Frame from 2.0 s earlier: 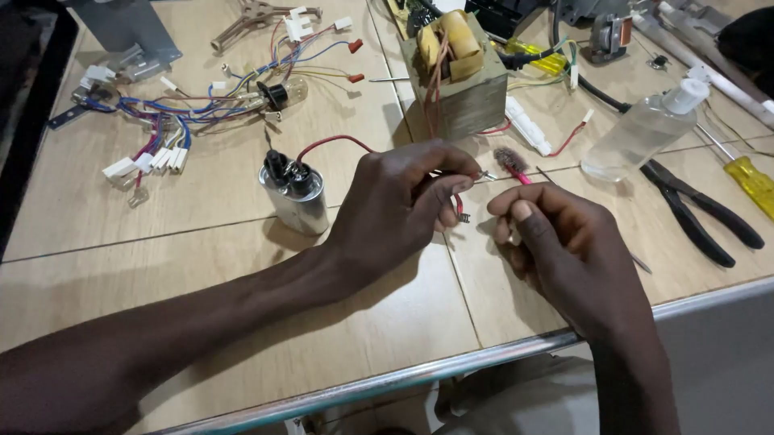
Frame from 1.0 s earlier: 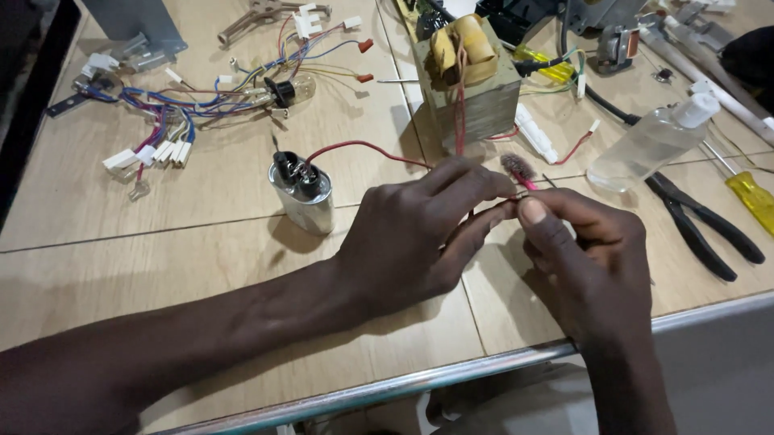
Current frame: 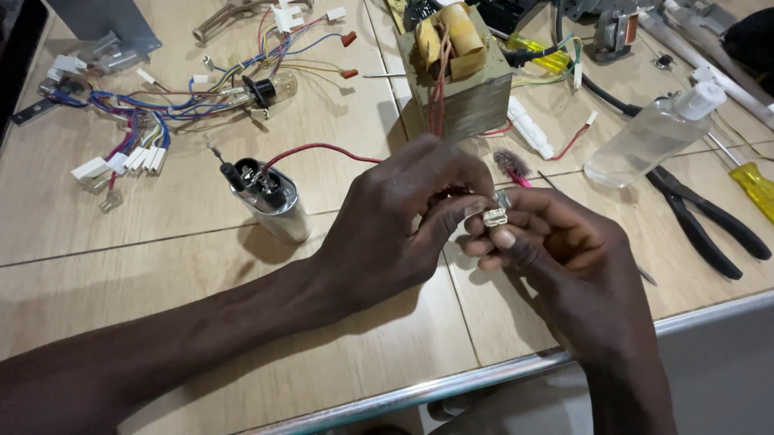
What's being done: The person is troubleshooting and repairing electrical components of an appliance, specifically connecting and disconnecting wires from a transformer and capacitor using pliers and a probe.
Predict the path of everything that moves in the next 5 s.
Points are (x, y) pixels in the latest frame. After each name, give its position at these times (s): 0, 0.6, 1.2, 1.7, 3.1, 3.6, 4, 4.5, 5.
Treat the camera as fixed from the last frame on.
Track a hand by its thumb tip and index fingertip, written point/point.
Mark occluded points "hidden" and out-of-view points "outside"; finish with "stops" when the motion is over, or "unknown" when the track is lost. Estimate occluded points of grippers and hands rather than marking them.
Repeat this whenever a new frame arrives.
red wire with white plastic connector: (496, 214) (499, 197) (491, 200) (505, 201) (481, 193) stops
left hand: (478, 191)/(482, 197) (479, 199)/(472, 204) (470, 187)/(470, 194) (466, 191)/(466, 195) (447, 199)/(482, 180) (459, 191)/(487, 179) (460, 195)/(482, 177) (453, 195)/(471, 175) (459, 201)/(455, 171)
right hand: (498, 233)/(491, 204) (495, 209)/(510, 187) (491, 223)/(506, 184) (509, 212)/(529, 205) (499, 200)/(492, 189) (493, 207)/(497, 191) (503, 201)/(499, 180) (505, 202)/(479, 180) (489, 210)/(470, 179)

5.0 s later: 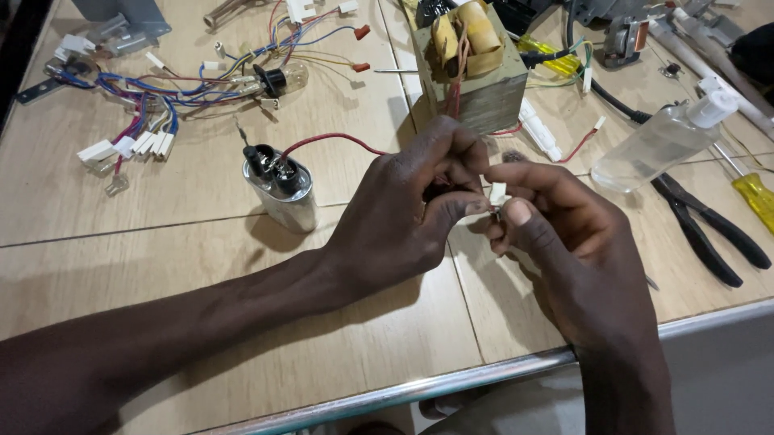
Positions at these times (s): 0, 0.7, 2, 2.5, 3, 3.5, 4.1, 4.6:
red wire with white plastic connector: (497, 195) (530, 190) (506, 204) (499, 204) (497, 208) (508, 207) (505, 211) (505, 199)
left hand: (478, 198)/(476, 168) (489, 187)/(483, 191) (444, 206)/(499, 192) (458, 197)/(486, 180) (443, 201)/(482, 181) (490, 209)/(496, 191) (490, 199)/(491, 202) (474, 183)/(497, 159)
right hand: (507, 208)/(487, 177) (534, 209)/(553, 196) (511, 222)/(517, 210) (496, 226)/(504, 197) (491, 227)/(493, 186) (500, 225)/(506, 198) (502, 226)/(510, 199) (503, 211)/(509, 184)

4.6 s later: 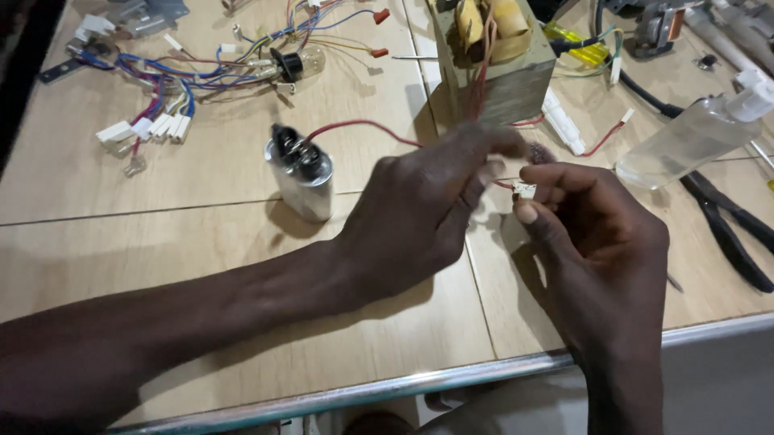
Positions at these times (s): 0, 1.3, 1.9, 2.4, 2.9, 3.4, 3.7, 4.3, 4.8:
red wire with white plastic connector: (524, 191) (503, 213) (530, 256) (524, 225) (524, 214) (530, 213) (526, 207) (520, 207) (516, 201)
clear plastic bottle with white cap: (694, 137) (694, 137) (691, 133) (665, 143) (596, 189) (592, 189) (675, 150) (695, 149) (695, 149)
pink toothbrush: (541, 156) (541, 156) (541, 156) (541, 156) (541, 156) (541, 156) (541, 156) (541, 156) (579, 196)
left hand: (491, 173)/(517, 149) (504, 280)/(512, 266) (529, 266)/(528, 255) (521, 236)/(544, 189) (506, 226)/(539, 171) (517, 225)/(536, 172) (517, 220)/(537, 169) (507, 220)/(521, 178) (503, 216)/(516, 174)
right hand: (520, 203)/(528, 176) (549, 206)/(537, 189) (661, 155)/(725, 112) (651, 163)/(701, 133) (609, 200)/(608, 169) (603, 201)/(606, 167) (669, 166)/(719, 140) (733, 174)/outside (604, 228)/(606, 220)

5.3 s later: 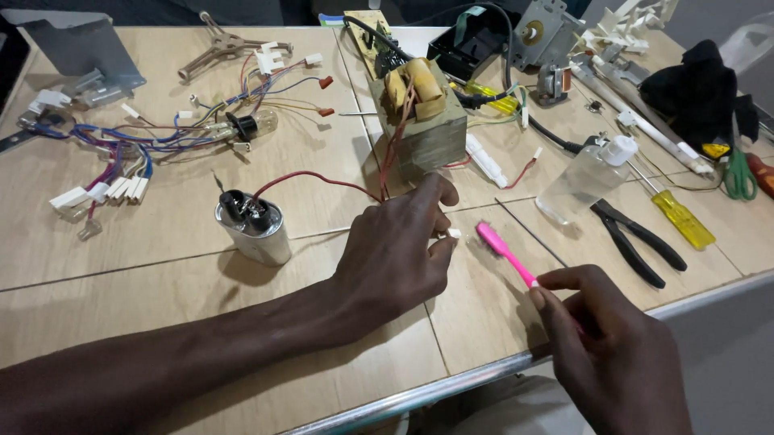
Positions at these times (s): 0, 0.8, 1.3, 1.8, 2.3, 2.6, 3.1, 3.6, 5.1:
red wire with white plastic connector: (453, 233) (475, 250) (478, 224) (476, 220) (486, 209) (487, 212) (501, 228) (495, 226) (502, 243)
pink toothbrush: (526, 275) (561, 269) (567, 279) (569, 282) (557, 282) (532, 242) (585, 252) (549, 294) (572, 287)
left hand: (446, 244)/(449, 208) (464, 261)/(472, 220) (492, 241)/(489, 224) (496, 242)/(457, 219) (480, 211)/(468, 213) (484, 213)/(475, 215) (493, 230)/(485, 232) (492, 226)/(484, 212) (491, 245)/(465, 222)
right hand: (539, 298)/(541, 296) (574, 286)/(573, 276) (574, 299)/(568, 291) (570, 303)/(569, 272) (557, 308)/(564, 275) (528, 271)/(532, 236) (575, 285)/(585, 246) (549, 329)/(543, 289) (568, 338)/(575, 292)

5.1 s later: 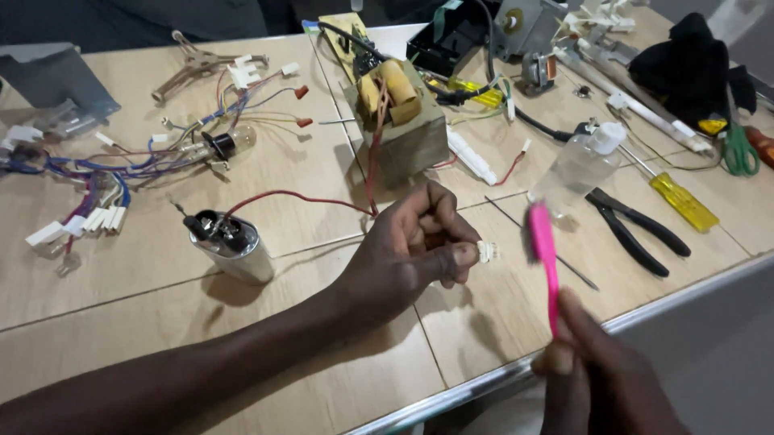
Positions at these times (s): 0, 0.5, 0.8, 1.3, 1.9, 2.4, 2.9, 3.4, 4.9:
red wire with white plastic connector: (486, 251) (494, 258) (512, 279) (506, 278) (492, 274) (496, 260) (485, 272) (493, 262) (483, 260)
pink toothbrush: (554, 302) (559, 330) (523, 277) (520, 300) (522, 333) (548, 344) (508, 335) (547, 233) (527, 334)
left hand: (475, 255)/(447, 231) (486, 264)/(458, 245) (499, 278)/(470, 258) (498, 277)/(473, 257) (486, 272)/(461, 250) (483, 264)/(463, 242) (475, 272)/(452, 249) (483, 259)/(491, 256) (484, 269)/(476, 225)
right hand: (561, 347)/(566, 296) (563, 361)/(567, 313) (536, 313)/(533, 269) (533, 332)/(529, 294) (544, 361)/(531, 314) (551, 385)/(544, 331) (526, 358)/(513, 315) (504, 265)/(501, 268) (541, 342)/(535, 324)

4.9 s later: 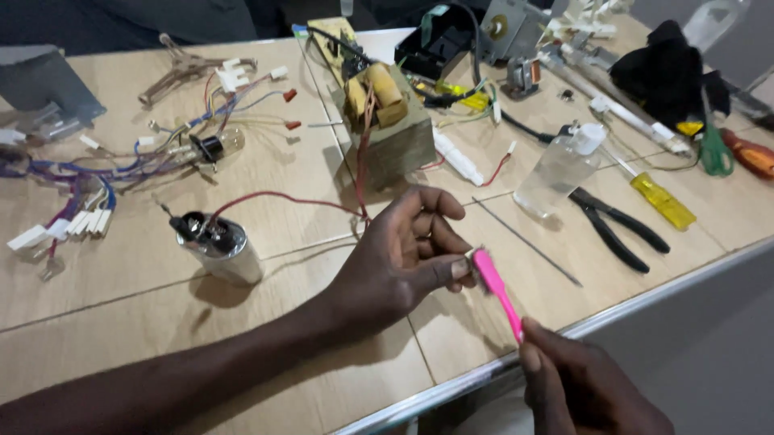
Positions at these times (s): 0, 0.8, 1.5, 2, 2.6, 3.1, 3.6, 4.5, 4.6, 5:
red wire with white plastic connector: (473, 256) (474, 277) (473, 266) (458, 263) (480, 264) (487, 272) (481, 260) (499, 278) (499, 273) (485, 253)
pink toothbrush: (516, 329) (508, 339) (502, 323) (498, 312) (523, 316) (512, 303) (520, 307) (521, 283) (545, 282) (540, 290)
left hand: (474, 265)/(465, 222) (461, 283)/(454, 240) (456, 275)/(444, 239) (456, 268)/(436, 236) (480, 267)/(445, 245) (480, 274)/(442, 242) (476, 265)/(442, 244) (486, 280)/(450, 256) (487, 279)/(455, 253) (479, 262)/(478, 247)
right hand: (530, 336)/(524, 319) (528, 350)/(519, 332) (513, 338)/(500, 323) (512, 323)/(504, 304) (535, 328)/(535, 309) (531, 319)/(529, 297) (533, 327)/(533, 307) (538, 300)/(537, 284) (555, 302)/(554, 286) (551, 314)/(550, 291)

